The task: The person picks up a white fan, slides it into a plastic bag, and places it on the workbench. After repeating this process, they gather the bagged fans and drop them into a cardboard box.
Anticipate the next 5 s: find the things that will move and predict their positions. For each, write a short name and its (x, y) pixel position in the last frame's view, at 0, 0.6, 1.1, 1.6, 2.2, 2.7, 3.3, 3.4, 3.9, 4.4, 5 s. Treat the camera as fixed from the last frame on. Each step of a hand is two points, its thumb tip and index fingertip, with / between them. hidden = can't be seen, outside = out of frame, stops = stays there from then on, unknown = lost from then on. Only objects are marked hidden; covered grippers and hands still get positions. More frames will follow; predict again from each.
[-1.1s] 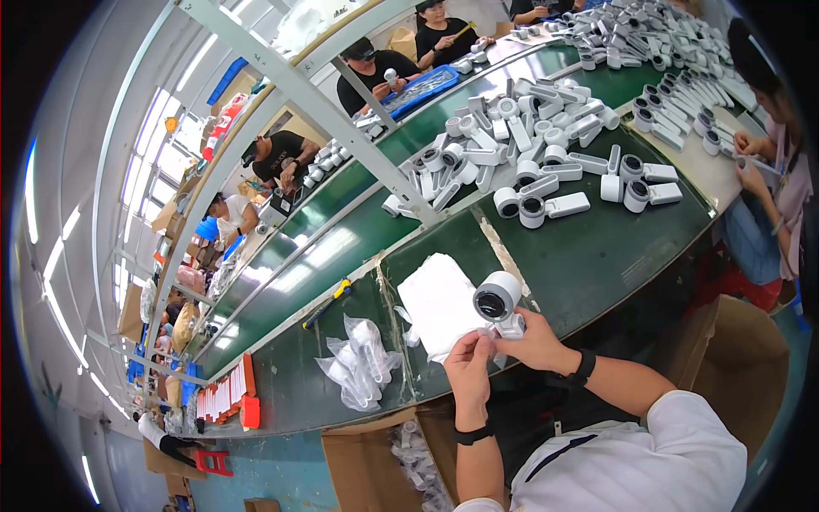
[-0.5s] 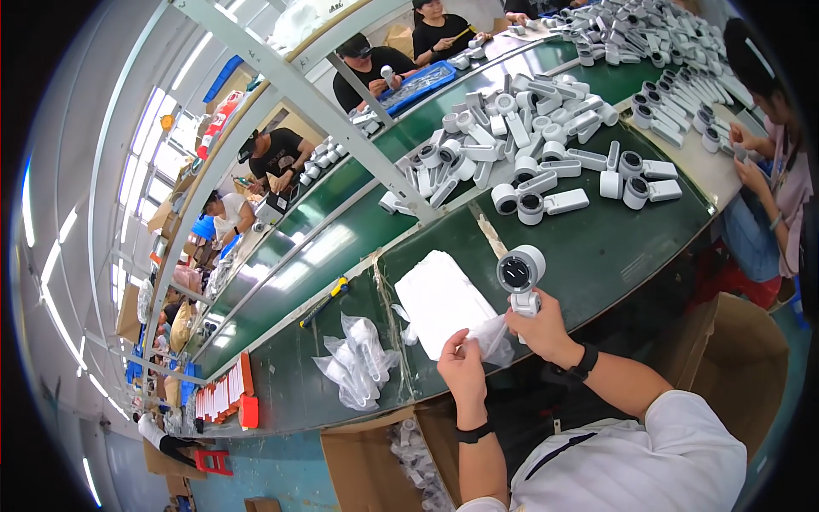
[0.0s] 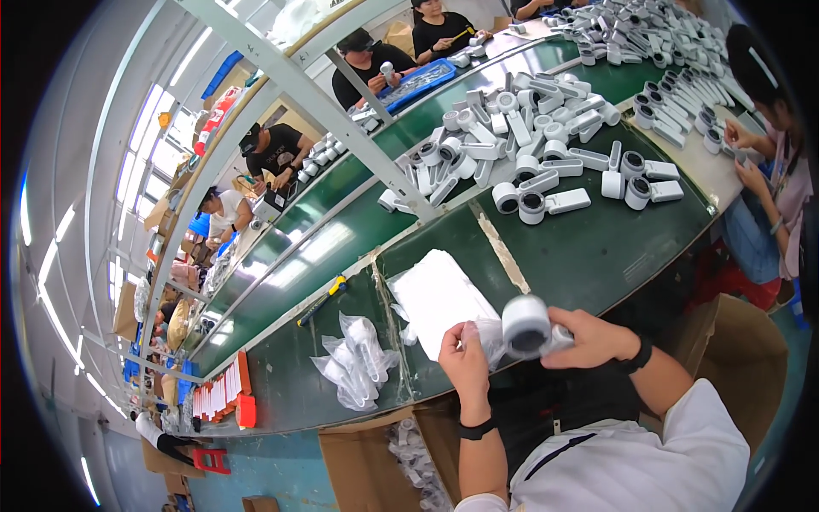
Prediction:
white handheld fan: (534, 329) (509, 334) (522, 298) (462, 324) (327, 393) (332, 381) (327, 383) (325, 387) (330, 382) (328, 387) hidden
clear plastic bag: (490, 340) (492, 323) (518, 287) (477, 321) (321, 394) (329, 380) (324, 382) (322, 386) (327, 381) (325, 387) hidden
bunch of bagged white fans: (354, 362) (354, 362) (354, 362) (354, 362) (354, 362) (354, 362) (353, 356) (351, 360) (352, 358) (350, 364) (355, 493)
left hand: (465, 323)/(467, 325) (483, 321)/(481, 320) (546, 353)/(548, 346) (477, 343)/(485, 331) (341, 401)/(334, 409) (342, 389)/(333, 396) (379, 362)/(353, 375) (377, 368)/(353, 381) (377, 363)/(358, 372) (377, 370)/(361, 380) (380, 490)/(371, 507)
right hand: (542, 350)/(533, 310) (526, 349)/(516, 311) (522, 304)/(527, 274) (521, 313)/(514, 304) (523, 331)/(525, 330) (523, 338)/(524, 336) (524, 337)/(525, 336) (522, 338)/(523, 337) (522, 333)/(524, 332) (528, 330)/(530, 330) (528, 330)/(532, 330)

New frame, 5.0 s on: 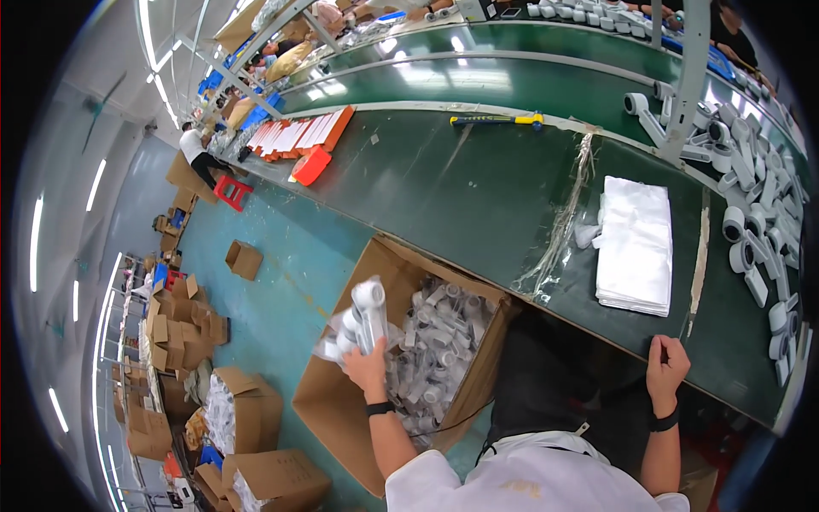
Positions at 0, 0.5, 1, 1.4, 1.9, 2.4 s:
bunch of bagged white fans: (357, 325) (407, 377) hidden hidden hidden hidden
white handheld fan: (750, 273) (750, 273) (750, 273) (750, 273) (750, 273) (730, 269)
left hand: (383, 339)/(356, 347) (428, 378)/(420, 392) (409, 363)/(403, 368) (411, 276)/(410, 273) (618, 275)/(615, 266) (625, 261)/(621, 254)
right hand: (658, 338)/(659, 340) (668, 336)/(669, 340) (672, 337)/(672, 341) (649, 340)/(651, 339) (742, 319)/(756, 305) (722, 289)/(735, 278)

